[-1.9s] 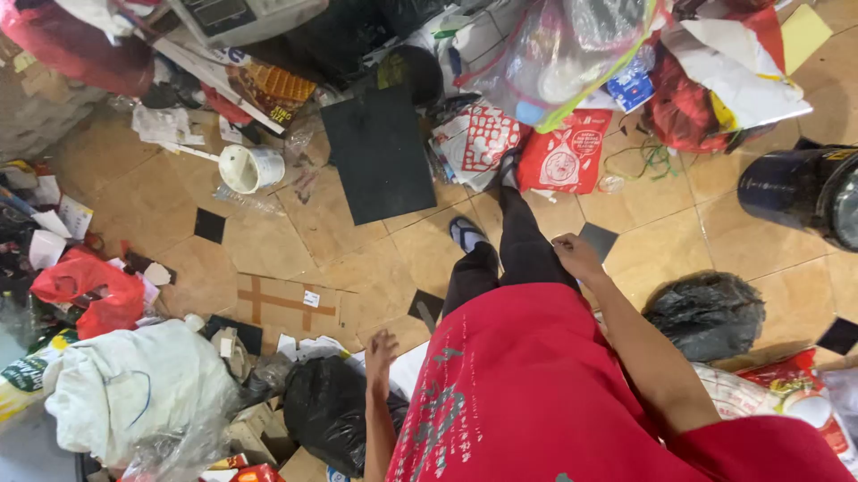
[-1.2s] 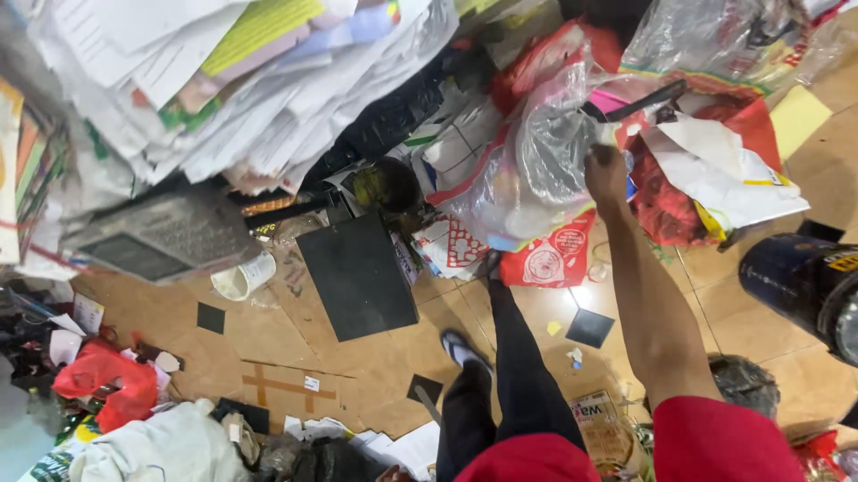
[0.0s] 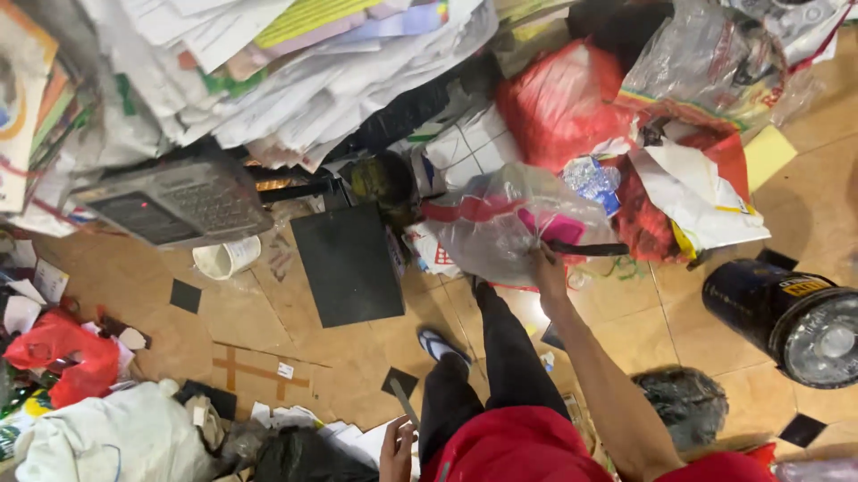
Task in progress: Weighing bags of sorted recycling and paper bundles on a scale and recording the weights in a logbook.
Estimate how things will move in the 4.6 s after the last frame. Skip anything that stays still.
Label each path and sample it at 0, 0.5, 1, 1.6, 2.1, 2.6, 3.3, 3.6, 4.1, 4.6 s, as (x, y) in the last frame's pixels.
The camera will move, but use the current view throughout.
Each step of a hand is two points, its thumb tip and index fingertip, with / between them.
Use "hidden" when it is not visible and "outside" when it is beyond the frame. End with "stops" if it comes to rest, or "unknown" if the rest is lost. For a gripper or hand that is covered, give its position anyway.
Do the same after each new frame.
clear plastic bag of plastic containers: (516, 225) (478, 331) (266, 453) outside (140, 473) (166, 443) (323, 284) (329, 281) (301, 285) (260, 295)
left hand: (408, 424)/(407, 415) (400, 423)/(406, 417) (334, 439)/(343, 430) (345, 458)/(356, 449) (332, 446)/(341, 436) (333, 447)/(342, 438) (339, 466)/(349, 459) (329, 424)/(334, 423) (277, 322)/(285, 320) (290, 306)/(266, 307)
right hand: (536, 250)/(529, 242) (527, 333)/(520, 338) (374, 380)/(380, 392) (192, 441)/(201, 444) (215, 430)/(216, 428) (273, 358)/(268, 363) (408, 236)/(413, 242) (414, 238)/(418, 242) (392, 217)/(391, 221) (356, 217)/(365, 198)

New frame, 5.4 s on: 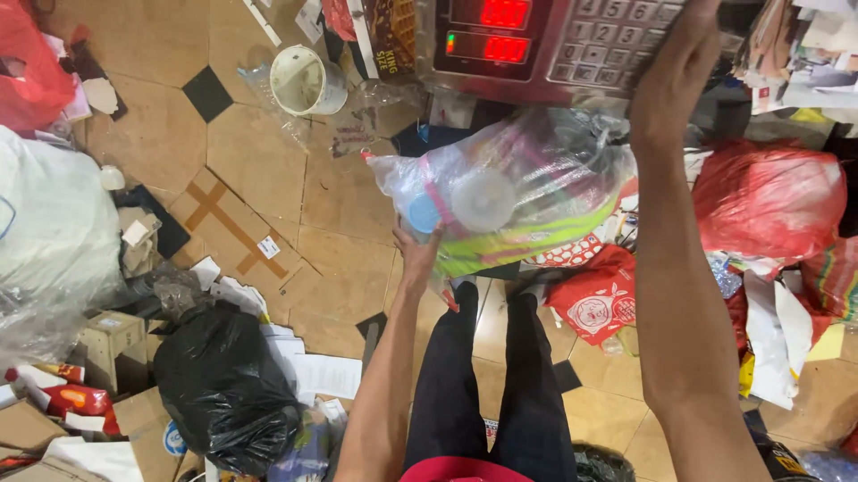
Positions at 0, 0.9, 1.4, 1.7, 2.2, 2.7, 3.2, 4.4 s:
clear plastic bag of plastic containers: (507, 190) (502, 185) (501, 187) (503, 187) (508, 184) (506, 181) (500, 213) (498, 206)
digital platform scale with keypad display: (563, 43) (548, 45) (553, 53) (580, 58) (593, 47) stops
left hand: (445, 226)/(397, 212) (444, 222)/(396, 207) (443, 221)/(397, 205) (446, 220)/(399, 203) (446, 220)/(405, 207) (413, 203)/(397, 206) (382, 209)/(401, 209) (375, 183)/(386, 191)
right hand: (703, 21)/outside (695, 46)/(665, 64) (691, 47)/(655, 66) (732, 78)/(703, 61) (615, 148)/(646, 136) (607, 182)/(605, 179) (605, 251)/(601, 242) (601, 254)/(603, 245)

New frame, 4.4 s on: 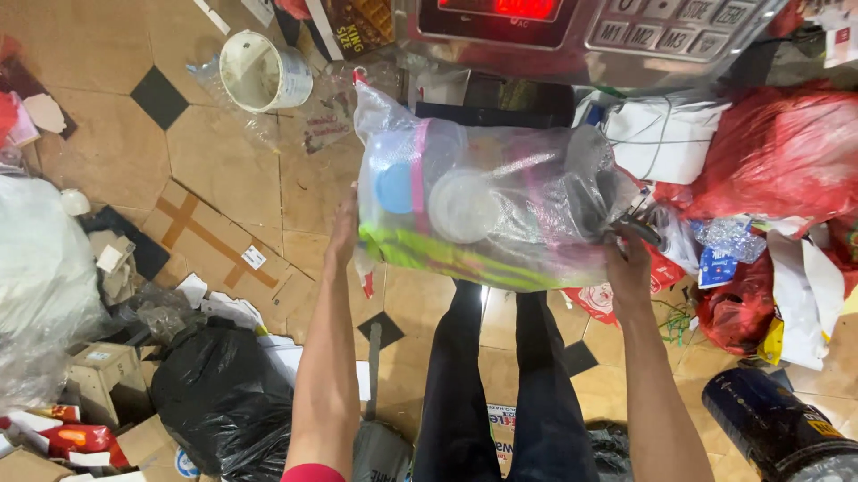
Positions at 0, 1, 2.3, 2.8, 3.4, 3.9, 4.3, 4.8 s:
clear plastic bag of plastic containers: (489, 198) (511, 139) stops
left hand: (354, 183)/(369, 189) (344, 199)/(341, 195) (389, 401)/(393, 399) (361, 409)/(365, 400) (274, 380)/(281, 373) (274, 330)/(283, 317) (245, 93)/(254, 84) outside
right hand: (607, 239)/(608, 229) (634, 235)/(677, 225) (572, 422)/(568, 421) (529, 393)/(526, 385) (496, 353)/(491, 347) (496, 340)/(489, 336) (579, 240)/(576, 222) (452, 305)/(444, 303)

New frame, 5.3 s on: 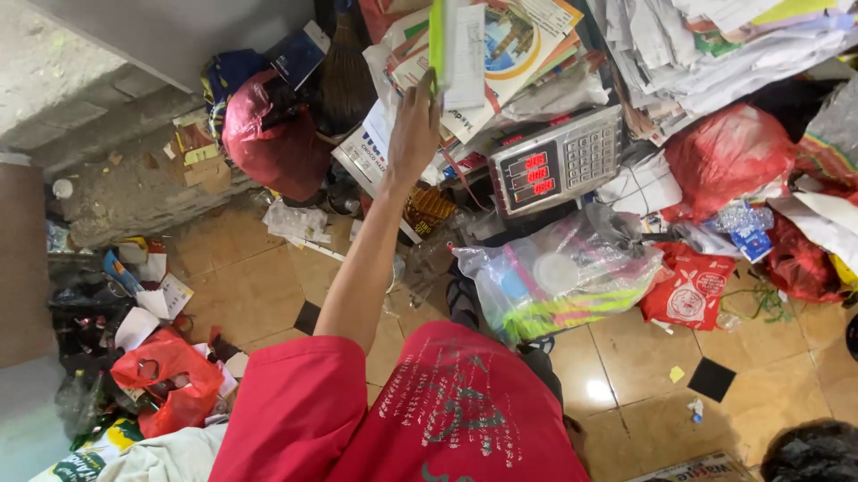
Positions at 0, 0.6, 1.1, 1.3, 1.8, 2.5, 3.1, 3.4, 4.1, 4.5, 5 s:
logbook with green cover: (453, 54) (414, 57) (386, 179) (418, 246) (548, 403) outside (599, 481) (593, 470) (596, 476) (590, 466) (588, 459)
blue pencil: hidden (411, 54) (388, 177) (420, 244) (563, 433) hidden hidden hidden hidden hidden hidden
left hand: (441, 104)/(431, 75) (417, 94)/(402, 99) (402, 226)/(379, 211) (431, 301)/(412, 279) (554, 446)/(552, 424) outside outside/(550, 452) outside/(552, 453) outside/(559, 461) outside/(554, 448) outside/(564, 454)
right hand: (568, 422)/(561, 420) (578, 375)/(575, 368) (598, 358)/(595, 344) (588, 364)/(589, 340) outside/(584, 458) outside outside outside outside outside outside

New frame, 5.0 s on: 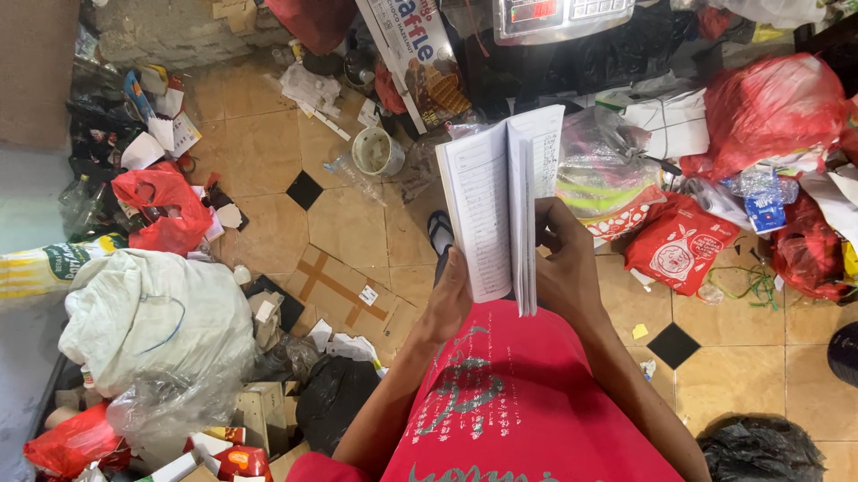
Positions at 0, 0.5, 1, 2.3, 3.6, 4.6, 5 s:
logbook with green cover: (504, 208) (499, 207) (500, 206) (486, 209) (510, 201) (500, 201) (491, 202)
blue pencil: hidden hidden hidden (474, 222) (598, 329) (594, 316) (594, 308)
left hand: (454, 254)/(489, 229) (443, 248)/(483, 232) (449, 251)/(487, 234) (417, 240)/(475, 222) (505, 294)/(516, 260) (505, 297)/(530, 276) (497, 294)/(520, 265)
right hand: (511, 236)/(519, 224) (511, 231)/(521, 224) (514, 229)/(522, 222) (493, 260)/(499, 248) (544, 263)/(543, 257) (532, 266)/(535, 258) (529, 262)/(533, 254)

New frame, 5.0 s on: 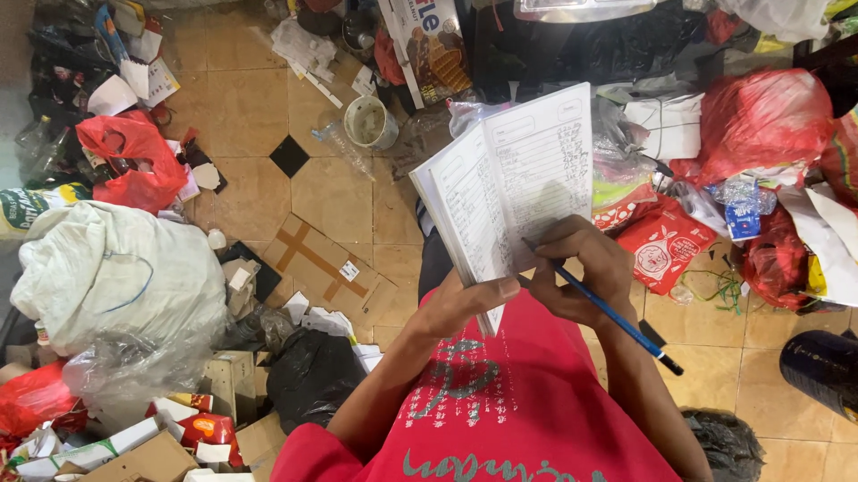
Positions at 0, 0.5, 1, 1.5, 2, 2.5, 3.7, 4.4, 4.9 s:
logbook with green cover: (507, 190) (499, 192) (489, 192) (484, 194) (483, 194) (472, 193) stops
left hand: (506, 288)/(529, 258) (500, 284)/(518, 254) (493, 288)/(520, 253) (487, 286)/(510, 254) (482, 286)/(505, 244) (480, 283)/(495, 250) (482, 293)/(488, 287) (481, 291)/(489, 277) (477, 291)/(490, 257)

